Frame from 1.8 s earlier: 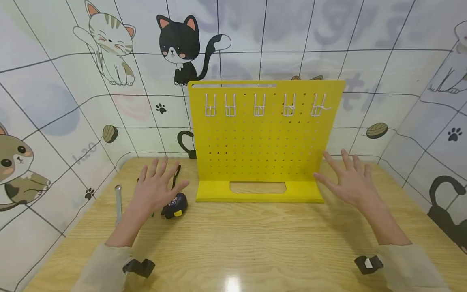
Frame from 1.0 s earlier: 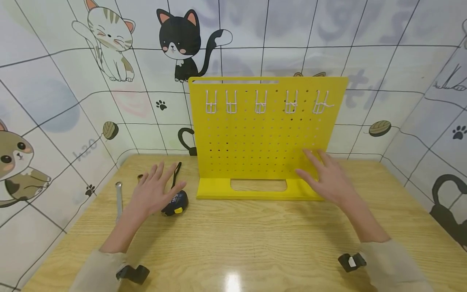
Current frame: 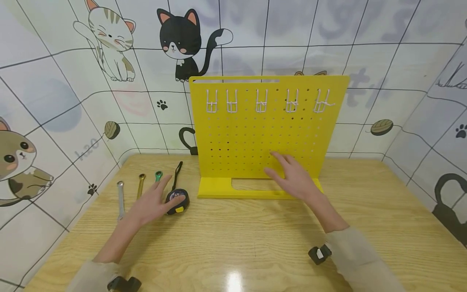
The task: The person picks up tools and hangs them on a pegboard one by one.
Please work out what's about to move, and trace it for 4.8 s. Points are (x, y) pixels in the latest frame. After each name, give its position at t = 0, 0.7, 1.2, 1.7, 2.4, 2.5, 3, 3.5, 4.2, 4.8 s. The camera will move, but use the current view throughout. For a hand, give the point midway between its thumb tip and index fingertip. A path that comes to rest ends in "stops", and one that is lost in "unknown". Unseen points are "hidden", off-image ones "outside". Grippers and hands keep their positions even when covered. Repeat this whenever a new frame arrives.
dark blue tape measure with black strap: (178, 202) (176, 200) (176, 199) (177, 203) (178, 207) (179, 208) (180, 208) (184, 211) stops
left hand: (179, 186) (182, 195) (183, 200) (183, 205) (184, 209) (184, 210) (186, 211) (190, 214) stops
right hand: (271, 160) (253, 161) (239, 164) (222, 174) (203, 179) (200, 180) (191, 185) (188, 186) (183, 180) (179, 177)

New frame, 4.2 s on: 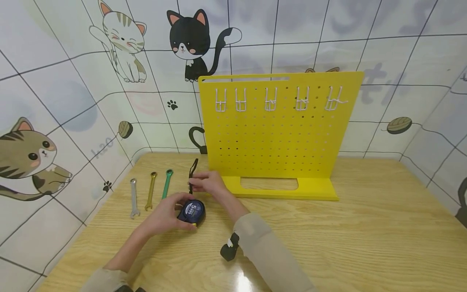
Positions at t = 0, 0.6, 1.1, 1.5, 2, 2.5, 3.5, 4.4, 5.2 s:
dark blue tape measure with black strap: (192, 212) (194, 210) (202, 205) (210, 201) (224, 198) (236, 196) (272, 193) (309, 188) (326, 179)
left hand: (198, 213) (200, 211) (207, 207) (217, 203) (230, 200) (242, 199) (278, 196) (315, 190) (333, 180)
right hand: (193, 178) (189, 176) (195, 169) (204, 161) (220, 151) (239, 145) (281, 139) (325, 130) (341, 122)

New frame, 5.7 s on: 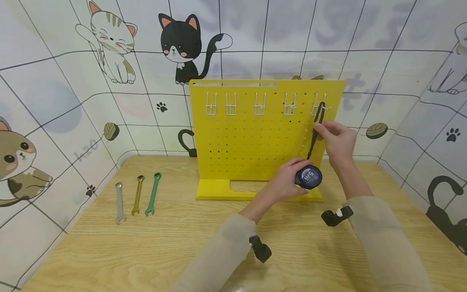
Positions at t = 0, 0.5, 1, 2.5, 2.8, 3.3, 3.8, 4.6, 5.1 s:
dark blue tape measure with black strap: (309, 177) (303, 175) (300, 171) stops
left hand: (314, 178) (307, 175) (305, 171) (308, 174) (308, 175) (301, 177) (287, 176) (261, 179) (240, 182)
right hand: (319, 124) (315, 127) (314, 128) (320, 131) (323, 131) (326, 137) (319, 146) (307, 157) (296, 161)

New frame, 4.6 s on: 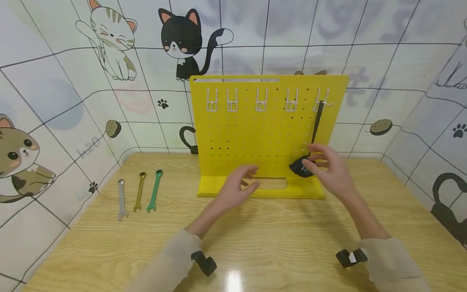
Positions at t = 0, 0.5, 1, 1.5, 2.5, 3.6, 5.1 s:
green wrench: (155, 191) (155, 191) (155, 191) (155, 191) (155, 191) (156, 191) (176, 195)
left hand: (262, 176) (241, 179) (217, 179) (193, 182) (158, 188) (156, 205) (181, 211)
right hand: (309, 154) (297, 159) (284, 160) (269, 161) (247, 164) (206, 176) (175, 197)

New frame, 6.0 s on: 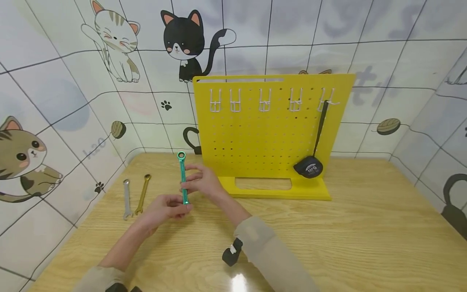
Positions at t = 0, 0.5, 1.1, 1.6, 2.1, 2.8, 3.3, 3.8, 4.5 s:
green wrench: (184, 180) (195, 171) (215, 162) (235, 154) (259, 149) (284, 138) (294, 132) (293, 131) (291, 129)
left hand: (192, 208) (202, 202) (220, 194) (239, 187) (260, 181) (284, 170) (295, 163) (296, 161) (288, 154)
right hand: (184, 177) (196, 168) (217, 160) (237, 153) (261, 148) (285, 139) (297, 131) (296, 130) (292, 131)

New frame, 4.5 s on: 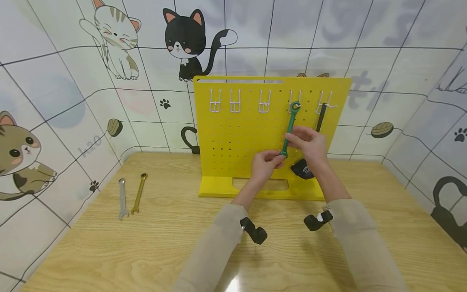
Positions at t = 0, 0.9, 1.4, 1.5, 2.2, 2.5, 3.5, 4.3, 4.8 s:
left hand: (287, 155) (288, 159) (283, 165) (281, 166) (269, 175) (257, 176) (206, 178) (162, 184) (143, 193)
right hand: (291, 132) (295, 133) (298, 136) (298, 137) (287, 150) (281, 154) (256, 159) (242, 165) (233, 168)

